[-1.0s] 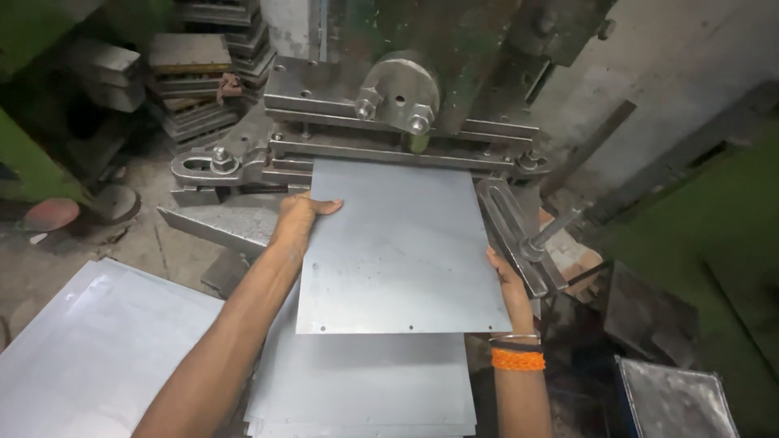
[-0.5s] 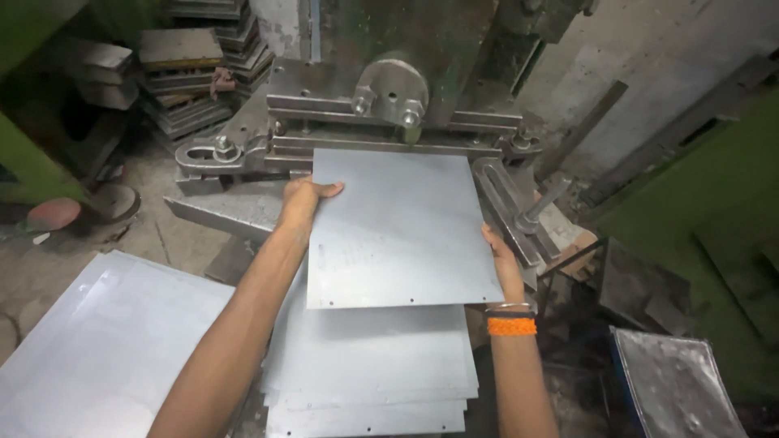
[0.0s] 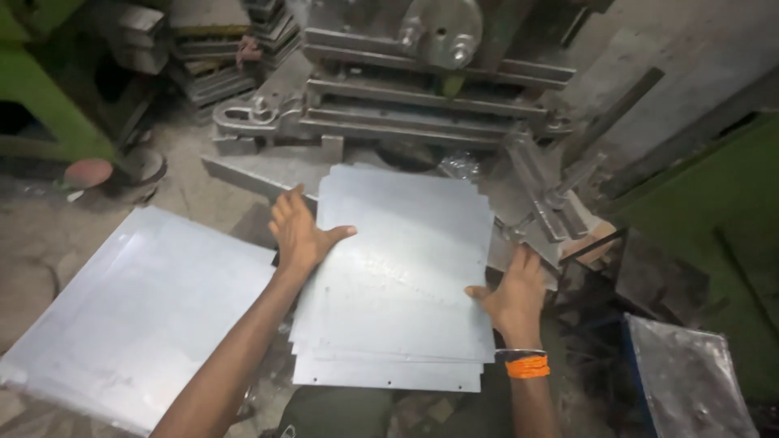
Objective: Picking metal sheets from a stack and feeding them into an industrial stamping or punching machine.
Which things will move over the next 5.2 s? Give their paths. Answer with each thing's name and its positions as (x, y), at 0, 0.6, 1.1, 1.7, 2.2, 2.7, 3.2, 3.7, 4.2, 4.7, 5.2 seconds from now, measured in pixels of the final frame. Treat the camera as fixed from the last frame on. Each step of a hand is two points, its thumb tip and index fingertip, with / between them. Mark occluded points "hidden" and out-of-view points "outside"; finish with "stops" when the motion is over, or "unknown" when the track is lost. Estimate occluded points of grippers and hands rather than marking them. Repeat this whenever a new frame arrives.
grey metal sheet: (399, 265) (415, 285) stops
grey metal sheet: (144, 314) (155, 325) (214, 287) (433, 181) (437, 177) (435, 181) (426, 191) (379, 292) (432, 201) (429, 190) (429, 189)
left hand: (352, 231)/(307, 185) (158, 321)/(102, 310) (143, 284)/(141, 289) (371, 176)/(363, 168) (381, 167)/(374, 157) (374, 169)/(368, 160) (333, 179)/(358, 184) (299, 281)/(328, 271) (353, 164)/(358, 166) (377, 161)/(365, 147) (378, 160)/(368, 145)
right hand: (464, 288)/(512, 244) (223, 385)/(235, 377) (272, 308)/(285, 287) (515, 199)/(511, 183) (522, 202)/(517, 198) (522, 201)/(513, 199) (499, 220)/(508, 202) (422, 227)/(454, 167) (514, 218)/(509, 202) (521, 203)/(518, 198) (520, 203)/(516, 200)

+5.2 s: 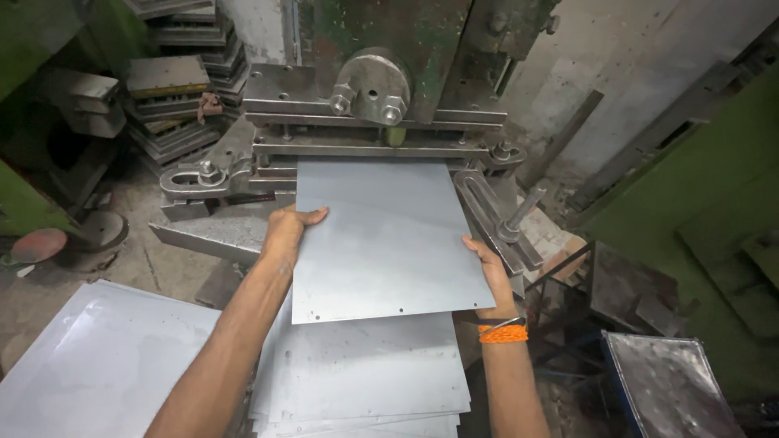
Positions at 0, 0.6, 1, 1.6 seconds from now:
grey metal sheet: (383, 237) (386, 238) (380, 307) (381, 307)
grey metal sheet: (107, 367) (107, 367) (107, 367) (112, 413)
left hand: (326, 218)/(317, 204) (330, 211)/(322, 200) (334, 284)/(284, 237) (115, 328)/(51, 320)
right hand: (473, 239)/(470, 236) (472, 238)/(467, 233) (455, 310)/(489, 270) outside/(213, 426)

